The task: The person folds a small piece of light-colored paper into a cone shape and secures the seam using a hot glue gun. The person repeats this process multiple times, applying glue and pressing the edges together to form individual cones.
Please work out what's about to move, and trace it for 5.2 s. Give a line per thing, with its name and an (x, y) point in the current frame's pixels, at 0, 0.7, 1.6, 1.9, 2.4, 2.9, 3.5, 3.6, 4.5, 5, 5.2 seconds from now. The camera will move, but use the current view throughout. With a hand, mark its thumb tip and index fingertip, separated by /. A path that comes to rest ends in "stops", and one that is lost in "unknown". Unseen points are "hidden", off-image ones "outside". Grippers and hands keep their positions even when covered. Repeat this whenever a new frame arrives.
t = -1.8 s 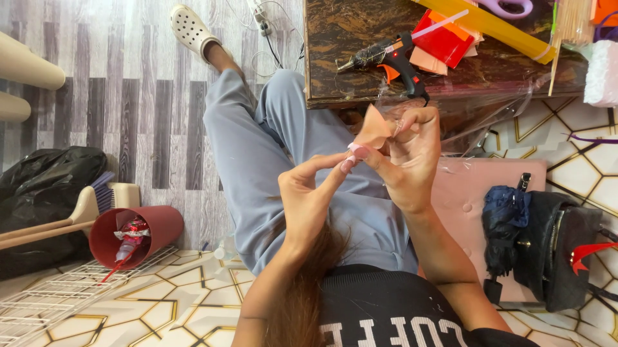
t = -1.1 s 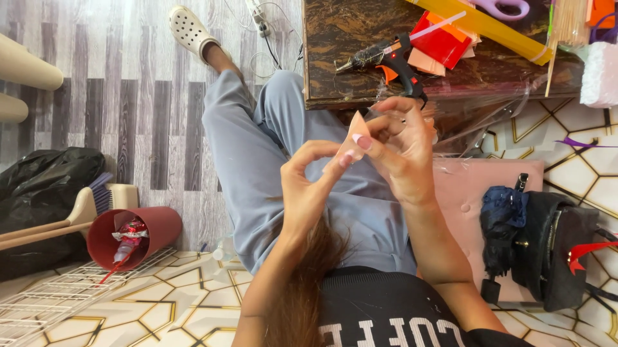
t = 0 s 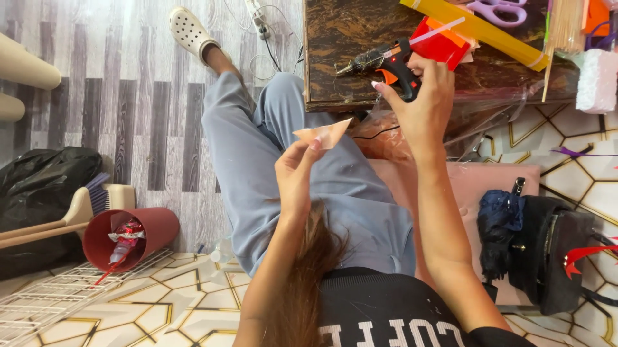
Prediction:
peach satin paper piece: (324, 134) (294, 144) stops
black and orange hot glue gun: (390, 61) (386, 56) (390, 50) (386, 53) (397, 87) (399, 88) (400, 91) (397, 93) (379, 118) (426, 115) (422, 112)
left hand: (317, 140)/(324, 144) (288, 148)/(293, 152) stops
right hand: (377, 84)/(410, 67) (381, 74)/(398, 63) (385, 73)/(411, 54) (383, 75)/(408, 55) (393, 113)/(417, 95) (391, 116)/(418, 96) (393, 116)/(421, 102) (390, 114)/(417, 104) (404, 117)/(402, 122) (409, 129)/(425, 129) (400, 129)/(415, 129)

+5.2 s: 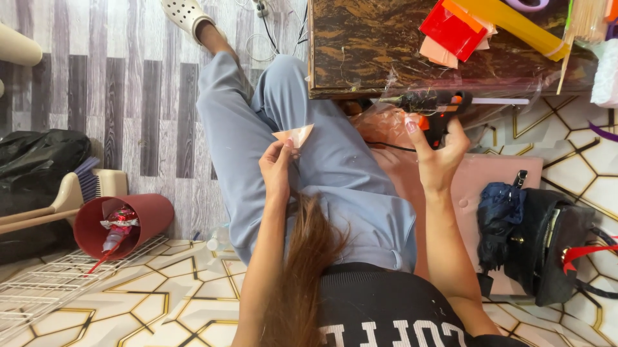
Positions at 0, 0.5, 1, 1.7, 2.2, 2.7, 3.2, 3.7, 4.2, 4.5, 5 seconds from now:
peach satin paper piece: (295, 136) (294, 136) (294, 135) (295, 135) (295, 135) (295, 136) (313, 127) (335, 131) (339, 135) stops
black and orange hot glue gun: (435, 104) (419, 106) (376, 113) (370, 125) (370, 133) (414, 131) (434, 122) (440, 116) (434, 115) stops
left hand: (289, 140)/(291, 143) (289, 140)/(291, 143) (289, 140)/(291, 142) (289, 140)/(291, 142) (289, 139)/(292, 142) (289, 140)/(292, 142) (306, 132)/(306, 135) (328, 134)/(328, 135) (331, 137)/(332, 137) (332, 139)/(334, 139) (335, 141)/(335, 143)
right hand: (408, 121)/(423, 121) (405, 120)/(422, 109) (404, 121)/(388, 107) (386, 134)/(380, 118) (388, 141)/(380, 130) (403, 142)/(419, 131) (413, 138)/(432, 144) (414, 120)/(447, 112) (418, 122)/(441, 128) (423, 123)/(443, 131) (426, 125)/(446, 129)

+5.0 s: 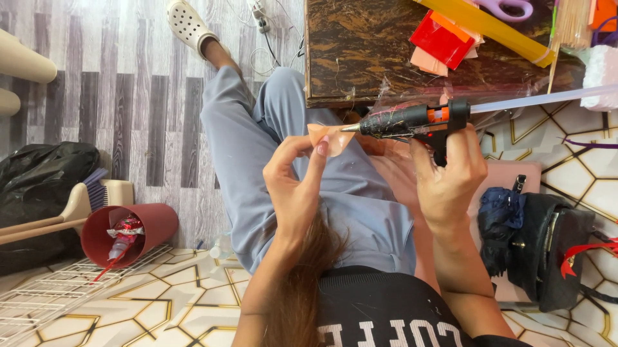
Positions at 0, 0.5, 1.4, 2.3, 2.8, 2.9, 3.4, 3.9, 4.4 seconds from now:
peach satin paper piece: (332, 138) (335, 139) (340, 145) (329, 143) (251, 133) (256, 131) (302, 131) (349, 155) (354, 136)
black and orange hot glue gun: (423, 120) (429, 117) (420, 122) (415, 60) (398, 52) (398, 52) (393, 58) stops
left hand: (329, 142)/(329, 144) (329, 142)/(330, 143) (332, 145)/(335, 150) (314, 150)/(317, 156) (240, 141)/(249, 147) (245, 140)/(251, 141) (292, 131)/(295, 131) (341, 150)/(346, 147) (355, 169)/(341, 124)
right hand: (416, 126)/(435, 130) (424, 125)/(448, 122) (410, 122)/(433, 119) (400, 80)/(423, 70) (387, 67)/(413, 61) (386, 68)/(415, 59) (400, 93)/(412, 77) (378, 176)/(378, 178) (374, 170)/(375, 168)

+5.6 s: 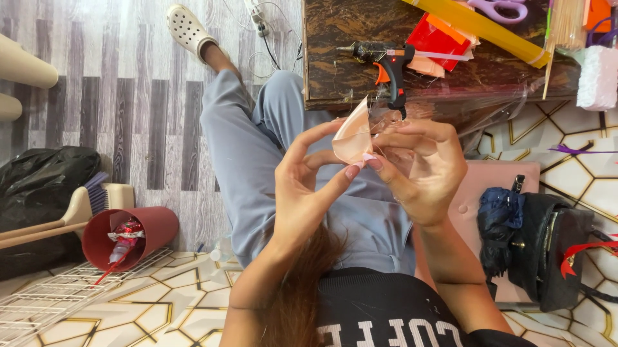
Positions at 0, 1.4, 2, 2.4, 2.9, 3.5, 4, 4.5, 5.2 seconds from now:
peach satin paper piece: (353, 138) (357, 150) (354, 160) (351, 163) stops
left hand: (362, 170)/(337, 120) (366, 172)/(358, 149) (357, 150)/(360, 144) (354, 149)/(359, 144) (352, 155)/(360, 145) (349, 151)/(357, 141) (352, 156)/(360, 149) (351, 155)/(361, 145) (356, 160)/(360, 148)
right hand: (370, 156)/(404, 126) (363, 137)/(370, 105) (356, 146)/(356, 134) (362, 153)/(355, 145) (365, 151)/(358, 146) (371, 147)/(363, 142) (362, 155)/(359, 143) (366, 152)/(359, 148) (366, 152)/(356, 151)

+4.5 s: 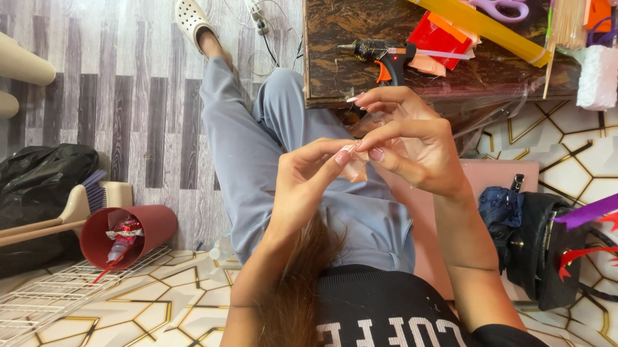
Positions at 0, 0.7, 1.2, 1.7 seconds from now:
peach satin paper piece: (353, 165) (352, 165) (352, 169) (445, 115)
left hand: (352, 153)/(363, 143) (357, 158)/(361, 146) (354, 159)/(354, 145) (286, 158)/(293, 144)
right hand: (368, 150)/(361, 146) (368, 150)/(357, 149) (359, 159)/(361, 159) (455, 112)/(457, 116)

